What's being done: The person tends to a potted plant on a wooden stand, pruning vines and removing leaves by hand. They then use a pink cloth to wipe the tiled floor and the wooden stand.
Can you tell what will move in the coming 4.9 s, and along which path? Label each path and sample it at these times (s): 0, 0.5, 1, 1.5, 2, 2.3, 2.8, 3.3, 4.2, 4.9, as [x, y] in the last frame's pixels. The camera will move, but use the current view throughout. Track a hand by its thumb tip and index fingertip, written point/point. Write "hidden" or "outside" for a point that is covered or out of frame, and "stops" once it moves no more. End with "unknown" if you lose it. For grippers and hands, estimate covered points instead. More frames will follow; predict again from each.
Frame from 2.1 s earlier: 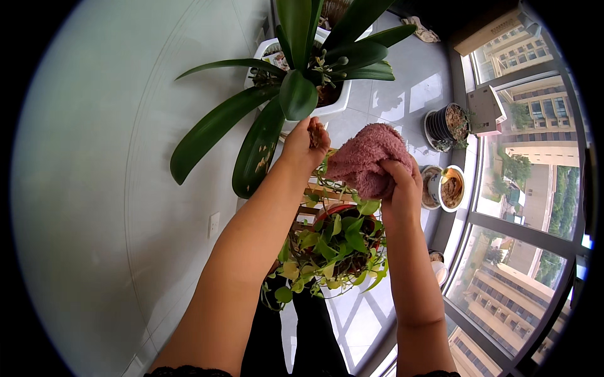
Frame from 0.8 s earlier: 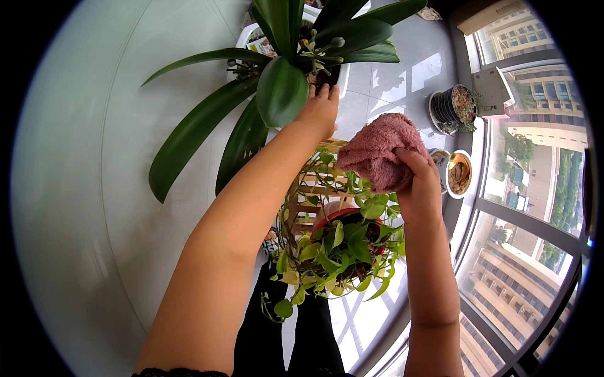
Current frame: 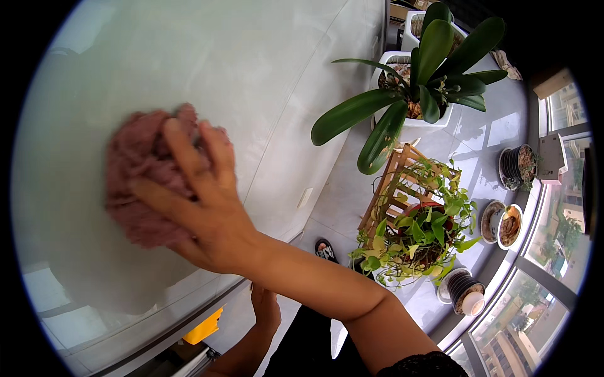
pink cloth: [156, 177] [174, 140] [217, 238] [116, 335] hidden hidden hidden hidden [92, 198] [226, 193]
left hand: [268, 276]/[273, 267] [226, 310]/[232, 290] outside/[138, 366] unknown
right hand: [184, 223]/[165, 189] [173, 188]/[165, 137] [207, 236]/[225, 209] [123, 336]/[103, 339] unknown

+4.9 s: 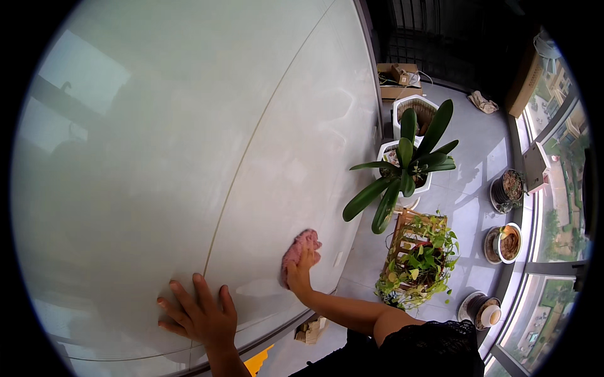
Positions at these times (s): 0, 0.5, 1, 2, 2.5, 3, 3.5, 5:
pink cloth: [300, 253] [339, 181] [340, 174] [324, 306] [415, 319] [417, 295] hidden [440, 289]
wooden slatted plant stand: [406, 245] [406, 245] [406, 245] [406, 245] [406, 245] [407, 268] [422, 257] [438, 253]
pothos vine in a red pot: [425, 264] [425, 264] [425, 264] [425, 264] [425, 264] [427, 246] [448, 244] [469, 248]
left hand: [218, 289]/[192, 275] [219, 293]/[181, 281] [237, 295]/[204, 282] [330, 306]/[320, 295] [377, 267]/[377, 263] [388, 251]/[391, 247] [411, 258]/[407, 250] [434, 257]/[434, 259]
right hand: [287, 256]/[300, 237] [333, 177]/[343, 171] [337, 177]/[343, 166] [328, 311]/[326, 303] [415, 305]/[414, 306] [424, 277]/[422, 276] [452, 266]/[450, 265] [449, 281]/[451, 277]

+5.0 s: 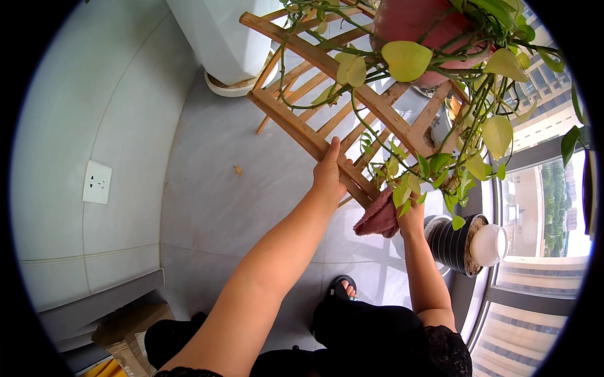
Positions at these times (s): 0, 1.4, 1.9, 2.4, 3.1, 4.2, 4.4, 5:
pink cloth: [379, 217] hidden [140, 83] [231, 81] [203, 64] [112, 173] [83, 148] [74, 182]
wooden slatted plant stand: [344, 113] [336, 104] stops
pothos vine in a red pot: [436, 38] [334, 78] stops
left hand: [336, 138]/[339, 150] [104, 159]/[126, 154] [159, 209]/[165, 212] [179, 205]/[186, 209] [172, 235]/[179, 238] [151, 230]/[159, 232] [149, 265]/[156, 267] [126, 298]/[121, 279]

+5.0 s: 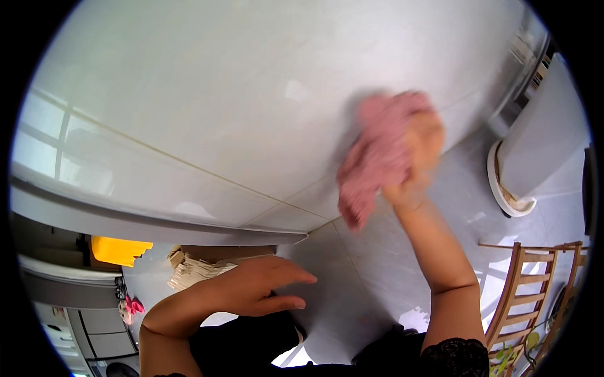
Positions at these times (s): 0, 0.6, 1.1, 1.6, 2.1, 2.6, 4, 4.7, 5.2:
pink cloth: [379, 151] [286, 212] [298, 217] [362, 185] [442, 85] [364, 189] [500, 293] [524, 255] [524, 261]
left hand: [301, 307]/[311, 281] [274, 340]/[285, 320] [236, 304]/[252, 275] [264, 290]/[276, 266] [285, 253]/[286, 251] [283, 249]/[286, 248] [450, 295]/[455, 289] [517, 259]/[510, 259] [518, 263]/[511, 262]
right hand: [381, 147]/[387, 127] [278, 218]/[272, 215] [280, 210]/[289, 197] [360, 176]/[375, 166] [459, 78]/[482, 60] [368, 174]/[394, 164] [505, 289]/[520, 275] [523, 266]/[529, 250] [532, 265]/[533, 253]

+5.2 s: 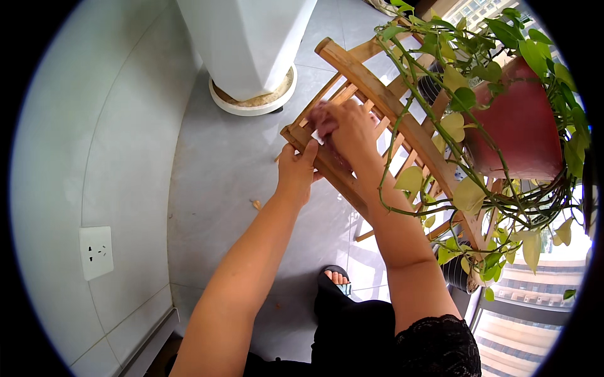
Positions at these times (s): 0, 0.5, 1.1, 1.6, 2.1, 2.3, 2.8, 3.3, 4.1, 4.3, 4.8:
pink cloth: [326, 127] [331, 127] [358, 116] [355, 132] [362, 163] [380, 140] [330, 139] [328, 186] [360, 232] [316, 181] [362, 239]
left hand: [317, 139]/[313, 143] [315, 139]/[311, 142] [319, 140]/[314, 142] [318, 140]/[311, 142] [317, 141]/[310, 142] [320, 139]/[314, 141] [318, 140]/[318, 140] [312, 117]/[298, 123] [313, 119]/[307, 122] stops
right hand: [339, 121]/[328, 112] [340, 111]/[330, 104] [356, 106]/[347, 102] [360, 123]/[351, 118] [369, 147]/[363, 144] [389, 120]/[380, 124] [339, 144]/[335, 131] [329, 166]/[320, 146] [367, 218]/[363, 214] [328, 181]/[334, 169] [363, 237]/[370, 226]

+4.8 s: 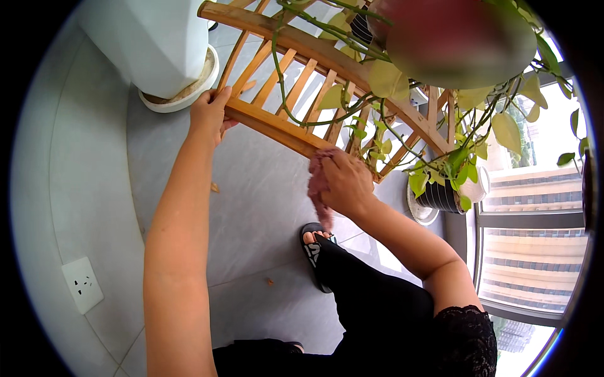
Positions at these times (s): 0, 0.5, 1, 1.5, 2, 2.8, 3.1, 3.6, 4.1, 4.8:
pink cloth: [320, 184] [320, 179] [319, 186] [329, 189] [277, 116] [312, 110] [315, 111] [317, 208] [284, 162] [284, 158]
left hand: [230, 85]/[228, 92] [230, 86]/[229, 93] [229, 88]/[228, 95] [220, 96]/[206, 104] [286, 119]/[271, 100] [326, 106]/[314, 81] [327, 110]/[317, 84] [342, 173]/[317, 177] [332, 170]/[330, 163] [333, 169]/[329, 157]
right hand: [320, 181]/[322, 167] [321, 186]/[326, 170] [336, 189]/[341, 180] [352, 197]/[347, 161] [360, 192]/[364, 185] [416, 175]/[411, 166] [404, 174]/[398, 168] [398, 167]/[396, 168] [396, 165]/[394, 169] [429, 170]/[426, 165]

